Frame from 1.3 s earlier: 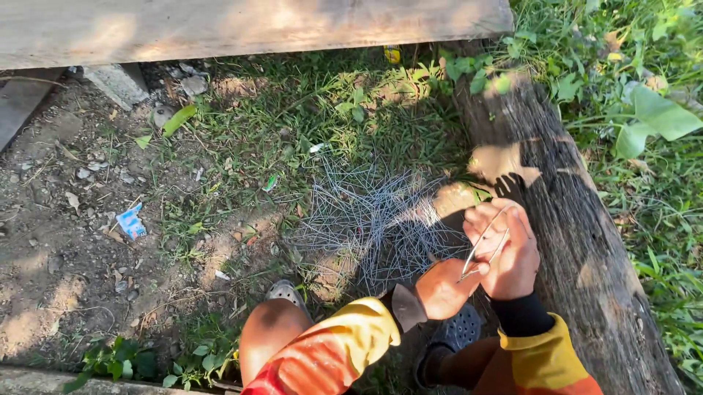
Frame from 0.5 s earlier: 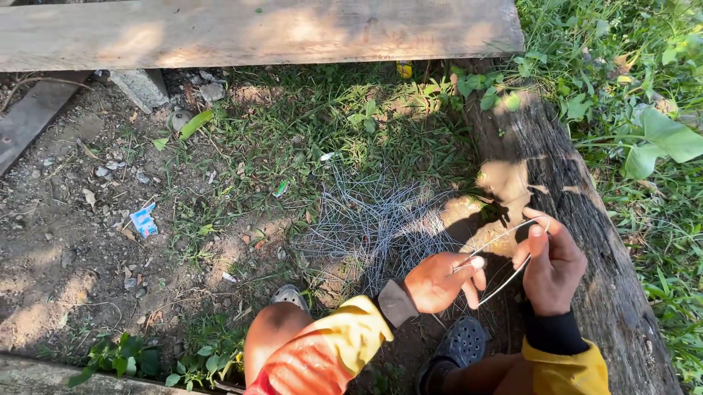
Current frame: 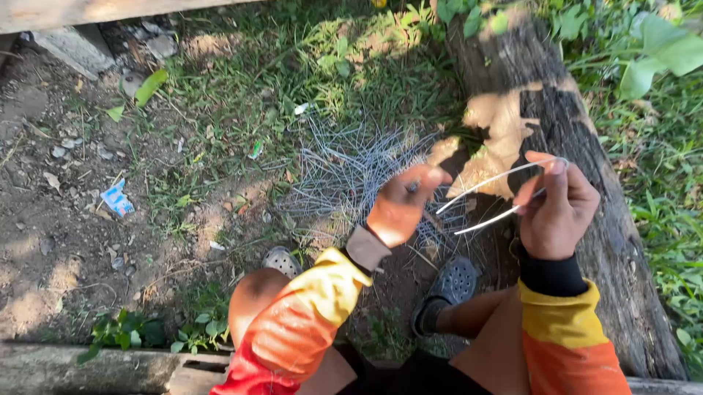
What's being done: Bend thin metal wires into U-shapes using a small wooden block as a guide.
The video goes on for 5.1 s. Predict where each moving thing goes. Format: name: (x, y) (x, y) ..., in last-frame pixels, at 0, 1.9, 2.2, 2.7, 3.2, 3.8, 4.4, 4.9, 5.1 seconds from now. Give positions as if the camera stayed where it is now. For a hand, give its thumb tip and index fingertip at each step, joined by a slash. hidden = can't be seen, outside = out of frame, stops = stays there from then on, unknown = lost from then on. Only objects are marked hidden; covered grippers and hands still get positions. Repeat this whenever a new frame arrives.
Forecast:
small bunch of thin metal wires: (516, 176) (466, 151) (468, 162) hidden hidden hidden hidden hidden hidden
thick bundle of U-shaped metal wires: hidden (405, 211) (405, 202) (410, 191) (415, 180) (406, 181) (308, 119) (289, 113) (290, 109)
left hand: (436, 174)/(444, 179) (502, 293)/(499, 236) (484, 269)/(496, 214) (453, 206)/(443, 186) (403, 169)/(399, 191) (428, 175)/(432, 162) (325, 111)/(339, 139) (313, 91)/(322, 119) (315, 88)/(324, 120)
right hand: (557, 162)/(527, 165) (441, 153)/(429, 172) (448, 177)/(436, 184) (437, 198)/(444, 195) (409, 207)/(409, 208) (422, 199)/(433, 213) (402, 208)/(403, 197) (409, 241)/(410, 246) (380, 263)/(383, 266)

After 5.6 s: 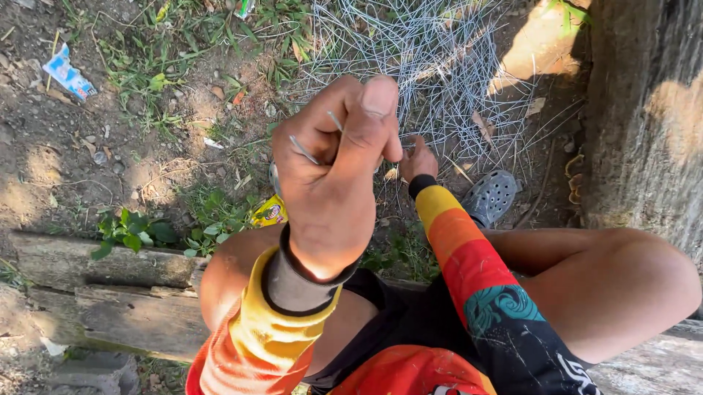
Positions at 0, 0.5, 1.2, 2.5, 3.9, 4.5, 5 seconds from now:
small bunch of thin metal wires: hidden hidden (500, 196) (478, 204) (543, 227) (510, 226) (584, 221)
thick bundle of U-shaped metal wires: (313, 143) (348, 125) (413, 162) (433, 189) hidden (418, 227) hidden
left hand: (377, 96)/(380, 152) (399, 84)/(399, 152) (463, 146)/(454, 176) (473, 177)/(479, 187) (537, 230)/(550, 220) (381, 114)/(409, 90) (538, 214)/(529, 169)
right hand: (402, 155)/(412, 139) (399, 174)/(405, 163) (512, 207)/(507, 216) (493, 244)/(496, 233) (542, 243)/(542, 240) (528, 227)/(528, 230) (588, 220)/(577, 212)

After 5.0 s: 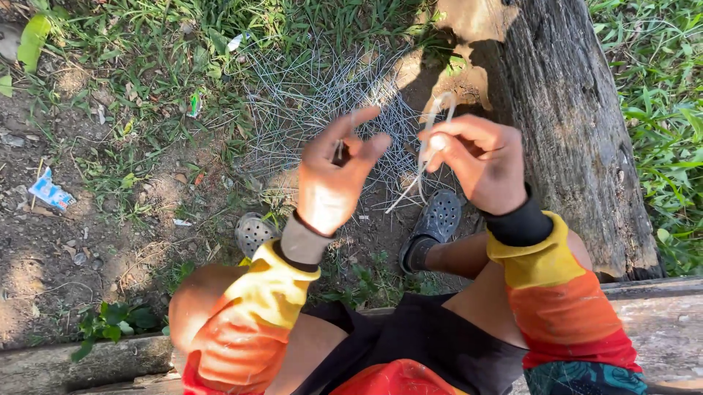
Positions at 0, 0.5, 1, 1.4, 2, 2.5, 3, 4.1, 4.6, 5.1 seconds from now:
small bunch of thin metal wires: (428, 143) (393, 158) (361, 149) (362, 148) (350, 143) (338, 133) (349, 123) (402, 137) (413, 128) (411, 127)
left hand: (384, 137)/(374, 113) (378, 130)/(387, 148) (334, 111)/(352, 138) (344, 112)/(354, 136) (322, 100)/(335, 114) (305, 96)/(323, 105) (315, 100)/(328, 115) (391, 152)/(386, 176) (409, 170)/(389, 196) (405, 173)/(388, 197)
right hand: (430, 141)/(423, 138) (395, 174)/(392, 175) (370, 205)/(365, 206) (371, 194)/(362, 194) (371, 188)/(354, 181) (370, 186)/(352, 173) (387, 142)/(374, 145) (420, 115)/(418, 108) (431, 133)/(444, 90) (429, 138)/(453, 77)

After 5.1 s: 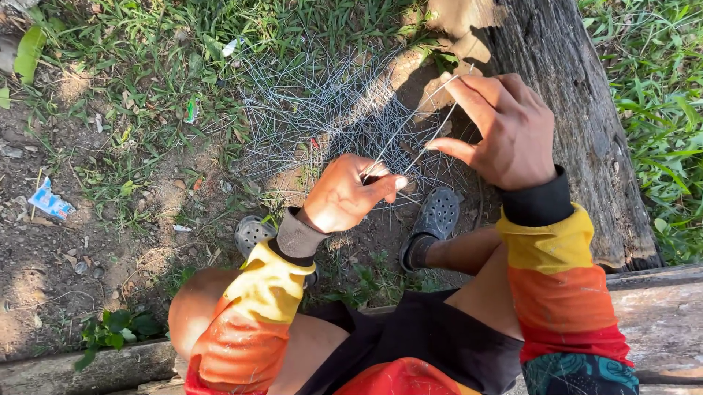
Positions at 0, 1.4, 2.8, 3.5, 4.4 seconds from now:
small bunch of thin metal wires: (409, 134) (406, 137) (408, 135) (409, 133) (424, 130)
right hand: (427, 144)/(450, 84) (429, 139)/(450, 78) (430, 133)/(459, 79) (432, 131)/(460, 74) (454, 104)/(442, 97)

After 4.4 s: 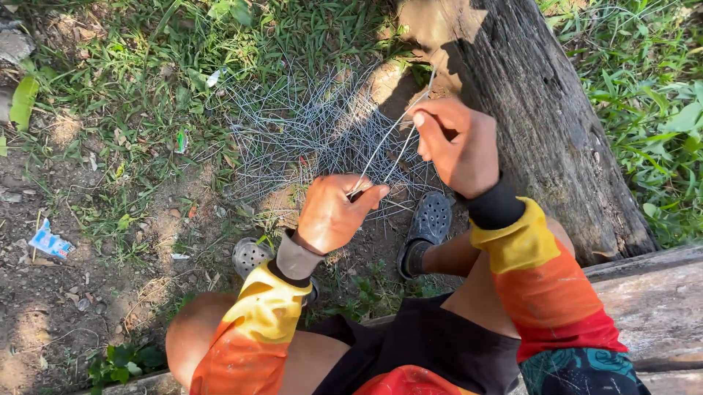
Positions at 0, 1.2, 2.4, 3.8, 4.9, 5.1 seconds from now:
small bunch of thin metal wires: (393, 143) (398, 161) (397, 163) (397, 150) (367, 158) (367, 158)
left hand: (382, 185)/(368, 210) (392, 199)/(384, 212) (395, 202)/(381, 219) (390, 199)/(375, 222) (349, 198)/(337, 224) (349, 198)/(337, 224)
right hand: (418, 117)/(407, 111) (404, 113)/(402, 103) (407, 108)/(400, 116) (437, 99)/(426, 87) (425, 130)/(442, 132) (420, 126)/(430, 126)

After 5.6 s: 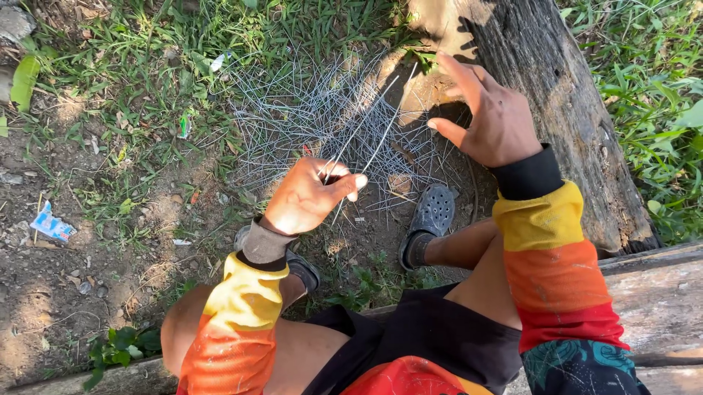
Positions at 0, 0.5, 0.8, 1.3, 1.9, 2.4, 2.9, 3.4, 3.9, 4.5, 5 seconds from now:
small bunch of thin metal wires: (368, 134) (387, 117) (402, 119) (390, 149) (411, 146) (420, 125) (398, 196) (399, 192) hidden hidden hidden
thick bundle of U-shaped metal wires: hidden hidden hidden hidden (284, 149) (270, 130) (227, 159) (287, 196) (325, 216) (347, 227) (359, 296)
left hand: (365, 179)/(352, 201) (366, 159)/(362, 184) (335, 136)/(357, 155) (322, 139)/(331, 157) (290, 141)/(300, 140) (266, 135)/(259, 99) (234, 132)/(277, 130) (224, 140)/(286, 145) (250, 141)/(307, 168) (438, 244)/(446, 255) (446, 391)/(442, 371)
right hand: (432, 123)/(444, 56) (383, 140)/(372, 148) (412, 127)/(399, 146) (405, 152)/(406, 153) (421, 145)/(419, 125) (416, 167)/(419, 119) (391, 200)/(384, 193) (381, 189)/(373, 179) (340, 235)/(315, 175) (381, 215)/(371, 194) (377, 222)/(375, 207)

